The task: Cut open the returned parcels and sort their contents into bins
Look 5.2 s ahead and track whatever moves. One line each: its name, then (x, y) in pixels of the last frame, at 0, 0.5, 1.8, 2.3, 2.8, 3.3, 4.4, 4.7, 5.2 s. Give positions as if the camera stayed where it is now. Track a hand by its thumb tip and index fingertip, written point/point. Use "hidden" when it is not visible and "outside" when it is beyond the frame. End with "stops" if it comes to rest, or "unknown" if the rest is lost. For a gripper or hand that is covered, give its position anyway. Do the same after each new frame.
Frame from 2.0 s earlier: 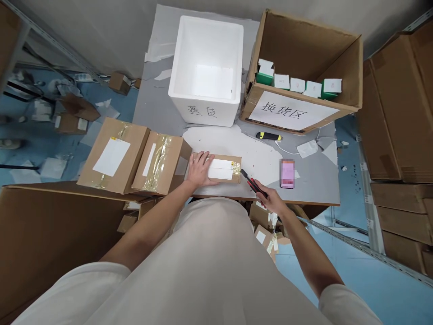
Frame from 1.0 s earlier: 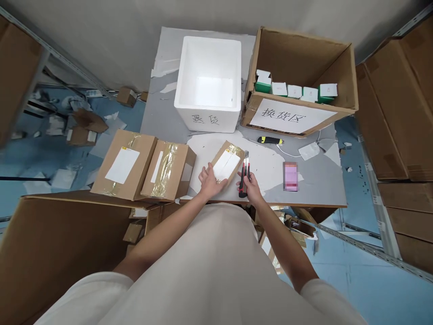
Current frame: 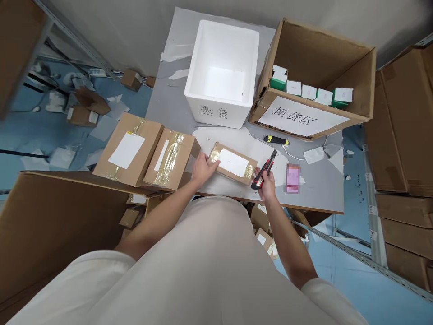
red and black utility knife: (265, 171) (263, 180) (268, 189) (256, 172) (257, 173) (254, 186) (224, 169) stops
left hand: (218, 162)/(210, 159) (225, 172)/(222, 151) (229, 176)/(222, 151) (215, 176)/(207, 164) (207, 171)/(209, 167) (209, 182)/(208, 175) (218, 182)/(225, 179) stops
right hand: (263, 169)/(263, 170) (262, 181)/(264, 172) (270, 196)/(267, 183) (253, 174)/(253, 170) (253, 177)/(253, 173) (251, 187)/(252, 183) (232, 175)/(221, 165) stops

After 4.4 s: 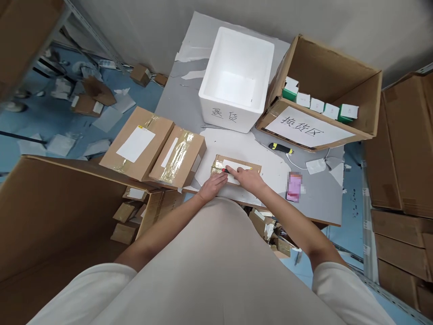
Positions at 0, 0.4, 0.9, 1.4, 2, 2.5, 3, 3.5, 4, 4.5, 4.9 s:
red and black utility knife: (231, 172) (229, 172) (228, 170) (231, 168) (273, 184) (276, 193) (276, 191) (282, 201) (266, 174) (259, 203) (274, 181)
left hand: (223, 184)/(229, 181) (223, 185)/(229, 181) (223, 184)/(229, 181) (223, 183)/(229, 180) (223, 182)/(229, 179) (233, 188)/(234, 162) (233, 185)/(235, 160) (237, 181)/(233, 155) (227, 182)/(227, 170) (245, 160)/(245, 145) (229, 172)/(216, 164)
right hand: (237, 178)/(227, 168) (239, 178)/(227, 168) (238, 178)/(226, 168) (241, 178)/(227, 167) (291, 194)/(273, 180) (270, 193)/(270, 183) (270, 198)/(268, 186) (276, 206)/(276, 196) (259, 173)/(257, 169) (256, 201)/(254, 198) (268, 183)/(268, 181)

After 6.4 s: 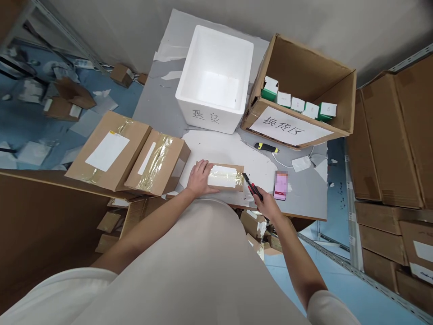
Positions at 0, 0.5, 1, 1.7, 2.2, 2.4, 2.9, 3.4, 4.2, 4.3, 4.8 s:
red and black utility knife: (254, 189) (253, 200) (256, 184) (249, 201) stops
left hand: (219, 190)/(214, 165) (220, 191)/(215, 165) (217, 186)/(218, 169) (212, 188)/(218, 182) (210, 188)/(217, 182) (207, 186)/(215, 180) (209, 188)/(218, 184) (209, 190)/(219, 186) (199, 186)/(207, 162) stops
right hand: (255, 196)/(252, 188) (256, 210)/(255, 202) (256, 193)/(259, 183) (226, 175)/(223, 161) (232, 170)/(227, 166) (232, 165)/(231, 163) (243, 177)/(242, 166) (245, 168)/(244, 170) (226, 191)/(229, 188) (226, 195)/(228, 191) (241, 198)/(236, 194)

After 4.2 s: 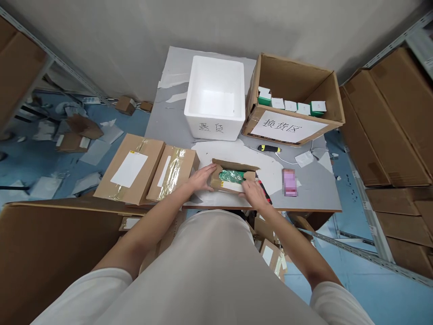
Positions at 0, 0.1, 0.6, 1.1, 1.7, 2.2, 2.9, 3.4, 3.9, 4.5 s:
green and white product box: (231, 176) (231, 176) (231, 176) (231, 176) (231, 176) (231, 176) (235, 175) (233, 176) (223, 173) (235, 153)
left hand: (214, 191)/(218, 167) (213, 191)/(217, 168) (214, 191)/(217, 169) (210, 187)/(219, 168) (231, 192)/(224, 179) (220, 196)/(220, 160) (219, 197)/(217, 163) (219, 195)/(216, 162) (220, 195)/(216, 162) (221, 192)/(217, 160)
right hand: (239, 192)/(242, 189) (240, 196)/(241, 192) (255, 197)/(249, 194) (251, 201)/(252, 200) (249, 186)/(250, 181) (256, 190)/(260, 166) (228, 179)/(221, 176) (223, 177)/(219, 173) (230, 181)/(222, 166) (245, 160)/(248, 143)

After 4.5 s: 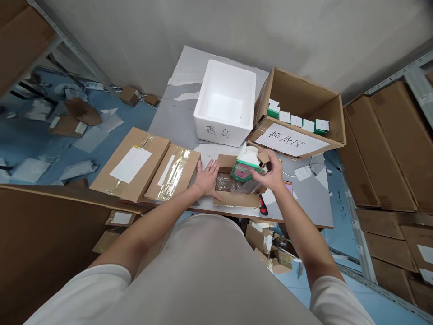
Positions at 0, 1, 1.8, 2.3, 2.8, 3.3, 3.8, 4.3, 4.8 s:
small cardboard parcel with white label: (235, 183) (236, 153) stops
green and white product box: (248, 164) (237, 197) (240, 196) (242, 196) (241, 197) (242, 191) (235, 192) (232, 192) (231, 193)
left hand: (222, 197)/(221, 165) (236, 211)/(235, 181) (239, 209)/(242, 186) (242, 197)/(239, 183) (237, 204)/(247, 186) (224, 190)/(226, 186) (227, 198)/(224, 192) (233, 206)/(233, 182) (231, 206)/(234, 186)

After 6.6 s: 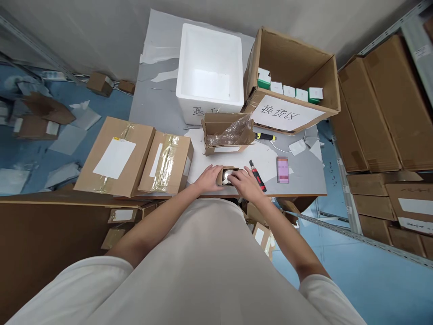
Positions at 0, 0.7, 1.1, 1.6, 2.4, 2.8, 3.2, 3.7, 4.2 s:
green and white product box: (228, 177) (226, 178) (223, 172) (224, 162) (224, 162) (224, 162) (224, 162) (224, 162) (224, 169)
cream white bottle: (229, 176) (232, 176) (249, 157) (244, 158) (247, 158) (247, 151) (244, 156) (241, 156) (251, 167)
left hand: (225, 189)/(227, 170) (224, 188)/(225, 170) (231, 196)/(214, 157) (223, 183)/(233, 170) (231, 189)/(232, 175) (236, 182)/(225, 162) (216, 175)/(234, 174) (210, 171)/(232, 173) (232, 185)/(228, 167)
right hand: (236, 181)/(228, 178) (238, 182)/(232, 167) (278, 133)/(267, 114) (273, 130)/(260, 121) (275, 131)/(264, 120) (277, 127)/(273, 116) (274, 131)/(267, 124) (268, 133)/(260, 123) (273, 166)/(275, 152)

